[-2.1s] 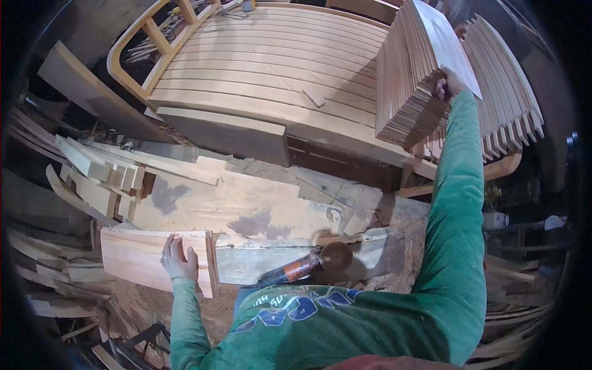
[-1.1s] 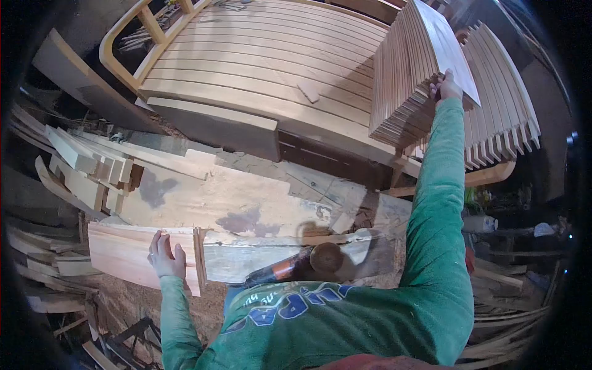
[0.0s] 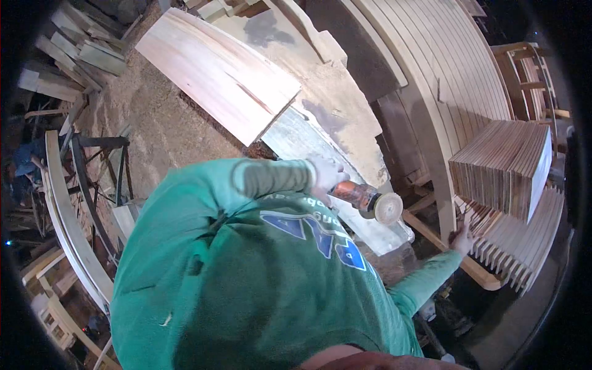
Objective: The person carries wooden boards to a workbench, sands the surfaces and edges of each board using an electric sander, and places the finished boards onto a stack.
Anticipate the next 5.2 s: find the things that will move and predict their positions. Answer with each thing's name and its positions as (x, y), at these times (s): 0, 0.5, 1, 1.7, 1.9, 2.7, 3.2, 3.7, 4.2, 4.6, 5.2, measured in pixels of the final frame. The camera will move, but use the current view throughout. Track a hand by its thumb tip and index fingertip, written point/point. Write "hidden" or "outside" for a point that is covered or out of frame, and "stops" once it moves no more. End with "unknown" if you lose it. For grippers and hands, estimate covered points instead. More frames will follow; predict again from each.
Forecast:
orange and silver electric disc sander: (361, 198) (358, 196) (283, 174) (251, 136) (270, 111) (306, 80) (253, 113) (298, 95) (307, 97) (276, 88) (299, 84)
left hand: (328, 200)/(345, 178) (324, 205)/(338, 191) (215, 196)/(233, 188) (210, 54)/(210, 36) (210, 52)/(212, 34) unknown
right hand: (468, 221)/(461, 227) (361, 219)/(358, 214) (282, 166)/(284, 158) (226, 143)/(253, 144) (244, 110)/(272, 117) (280, 81)/(304, 96) (223, 118)/(249, 119) (275, 86)/(297, 105) (279, 97)/(300, 110) (254, 96)/(280, 98) (272, 76)/(295, 99)

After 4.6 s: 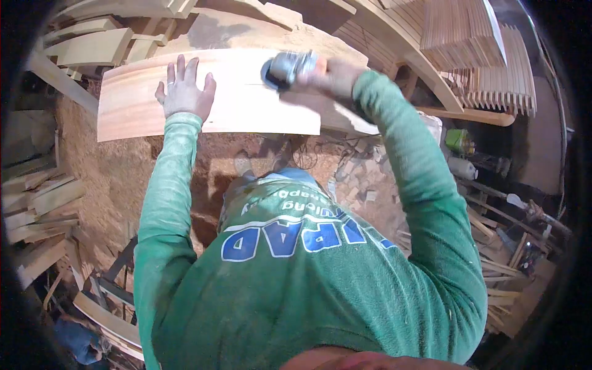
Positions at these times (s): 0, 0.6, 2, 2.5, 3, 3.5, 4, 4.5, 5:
orange and silver electric disc sander: (302, 70) (331, 56) (391, 88) (419, 142) (405, 147) (331, 126) (331, 96) (335, 110) (332, 92)
pale wooden board with pink grain: (211, 92) hidden (220, 95) (270, 100) (239, 89) (221, 88) (216, 89) (216, 91) (219, 86)
right hand: (303, 86)/(312, 77) (323, 58)/(335, 70) (379, 95)/(379, 91) (411, 148)/(409, 141) (398, 158)/(397, 148) (332, 147)/(337, 133) (330, 112)/(331, 105) (335, 129)/(338, 116) (334, 107)/(333, 98)

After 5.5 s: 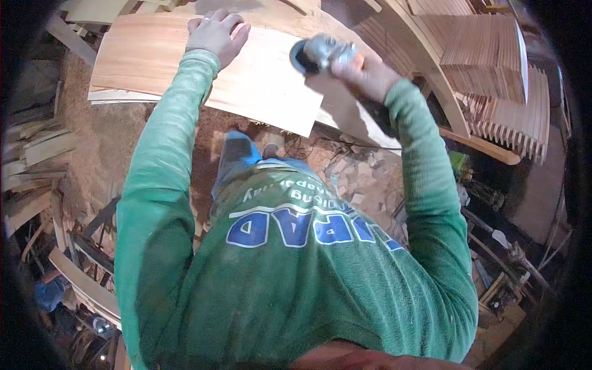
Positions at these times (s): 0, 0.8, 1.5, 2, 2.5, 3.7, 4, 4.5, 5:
orange and silver electric disc sander: (337, 58) (299, 132) (393, 98) (409, 106) (401, 95) (348, 86) (306, 131) (310, 131) (306, 134)
pale wooden board with pink grain: (208, 65) (199, 56) (203, 64) (160, 82) (213, 85) (212, 61) stops
left hand: (245, 29)/(237, 21) (251, 35)/(244, 24) (193, 38)/(187, 19) (125, 98)/(111, 110) (205, 98)/(206, 116) (241, 17)/(230, 17) (246, 16)/(230, 12) stops
right hand: (330, 69)/(334, 70) (292, 154)/(305, 135) (378, 93)/(380, 102) (399, 108)/(395, 108) (406, 102)/(390, 106) (342, 93)/(346, 99) (302, 158)/(315, 140) (304, 157)/(318, 136) (299, 159)/(314, 142)

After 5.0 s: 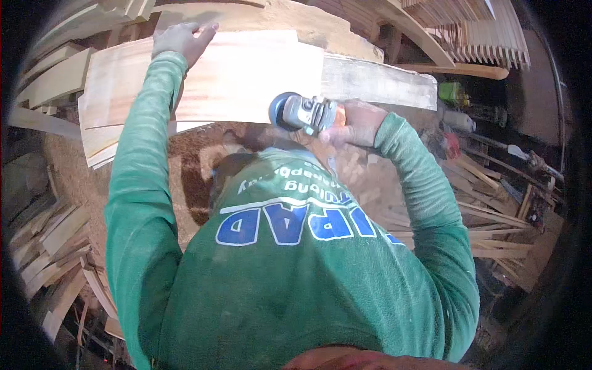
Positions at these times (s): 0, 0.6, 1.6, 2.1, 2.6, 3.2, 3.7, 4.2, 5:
orange and silver electric disc sander: (316, 115) (328, 121) (412, 80) (329, 103) (328, 107) (323, 106) (331, 104) (313, 106) (335, 37)
pale wooden board with pink grain: (196, 79) (198, 75) (220, 94) (201, 85) (199, 83) hidden hidden hidden (200, 82)
left hand: (216, 29)/(194, 31) (222, 36)/(198, 34) (223, 141)/(215, 132) (215, 130)/(201, 74) (213, 129)/(200, 73) unknown
right hand: (321, 139)/(325, 119) (335, 143)/(337, 124) (418, 83)/(403, 88) (341, 123)/(338, 103) (340, 129)/(338, 106) (338, 126)/(331, 103) (343, 128)/(335, 104) (327, 123)/(323, 101) (336, 49)/(344, 52)

